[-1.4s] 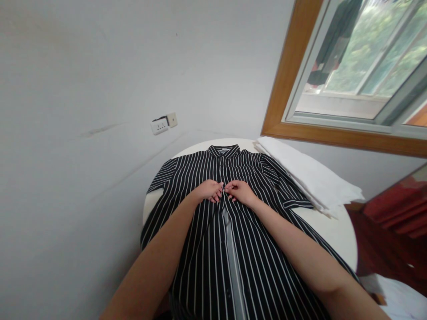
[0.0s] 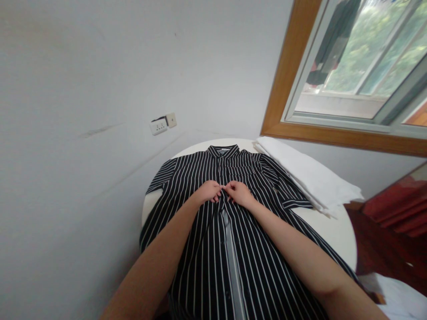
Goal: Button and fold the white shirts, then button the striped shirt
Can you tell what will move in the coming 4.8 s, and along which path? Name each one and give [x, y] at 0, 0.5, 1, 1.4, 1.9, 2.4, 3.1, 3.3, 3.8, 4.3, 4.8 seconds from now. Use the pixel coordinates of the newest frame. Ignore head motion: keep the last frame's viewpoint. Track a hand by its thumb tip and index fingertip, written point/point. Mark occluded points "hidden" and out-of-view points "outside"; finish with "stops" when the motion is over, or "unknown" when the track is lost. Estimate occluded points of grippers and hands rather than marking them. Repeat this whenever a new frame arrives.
left hand: [226, 186]/[223, 194] [227, 186]/[222, 194] [226, 189]/[221, 195] [223, 190]/[221, 195] [224, 189]/[221, 195] [224, 189]/[220, 195] [221, 191]/[220, 196] [221, 192]/[220, 195] [210, 177]/[208, 171] [212, 173]/[209, 168] unknown
right hand: [223, 188]/[225, 193] [225, 187]/[225, 191] [226, 186]/[225, 190] [225, 187]/[226, 193] [225, 188]/[225, 191] [224, 188]/[225, 192] [224, 186]/[226, 194] [225, 187]/[226, 194] [240, 175]/[236, 175] [243, 177]/[247, 170] [242, 173]/[246, 167]

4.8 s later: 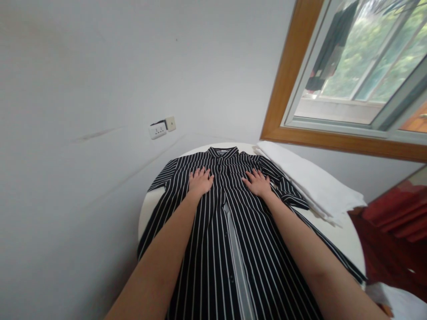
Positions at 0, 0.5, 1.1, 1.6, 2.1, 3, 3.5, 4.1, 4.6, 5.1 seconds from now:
right hand: [244, 178]/[247, 172] [243, 178]/[246, 172] [241, 196]/[233, 194] [230, 208]/[233, 208] [234, 208]/[234, 208] [231, 207]/[230, 207] stops

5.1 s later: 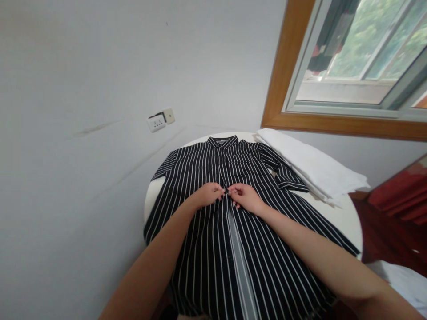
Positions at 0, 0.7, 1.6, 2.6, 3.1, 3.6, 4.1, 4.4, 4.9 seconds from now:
left hand: [224, 190]/[223, 197] [223, 191]/[223, 197] [224, 192]/[222, 199] [220, 193]/[220, 198] [222, 193]/[220, 197] [221, 195]/[221, 196] [222, 195]/[221, 196] [221, 193]/[220, 191] [217, 180]/[214, 173]
right hand: [229, 194]/[227, 193] [228, 195]/[226, 192] [226, 196]/[226, 194] [228, 198]/[225, 194] [224, 191]/[227, 195] [225, 192]/[228, 196] [227, 192]/[227, 196] [229, 193]/[227, 196] [239, 185]/[242, 175]

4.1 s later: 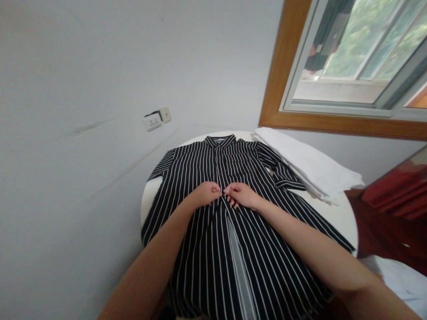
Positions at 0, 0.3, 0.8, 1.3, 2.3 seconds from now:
black shirt with white stripes: [225, 208] [226, 207] [226, 206] [224, 193] [225, 195]
left hand: [220, 195]/[219, 196] [219, 192]/[218, 190] [215, 179]/[212, 172] [215, 168]/[211, 163] [225, 197]/[222, 196]
right hand: [226, 191]/[226, 195] [227, 192]/[225, 195] [237, 184]/[240, 174] [235, 172]/[237, 165] [230, 200]/[232, 194]

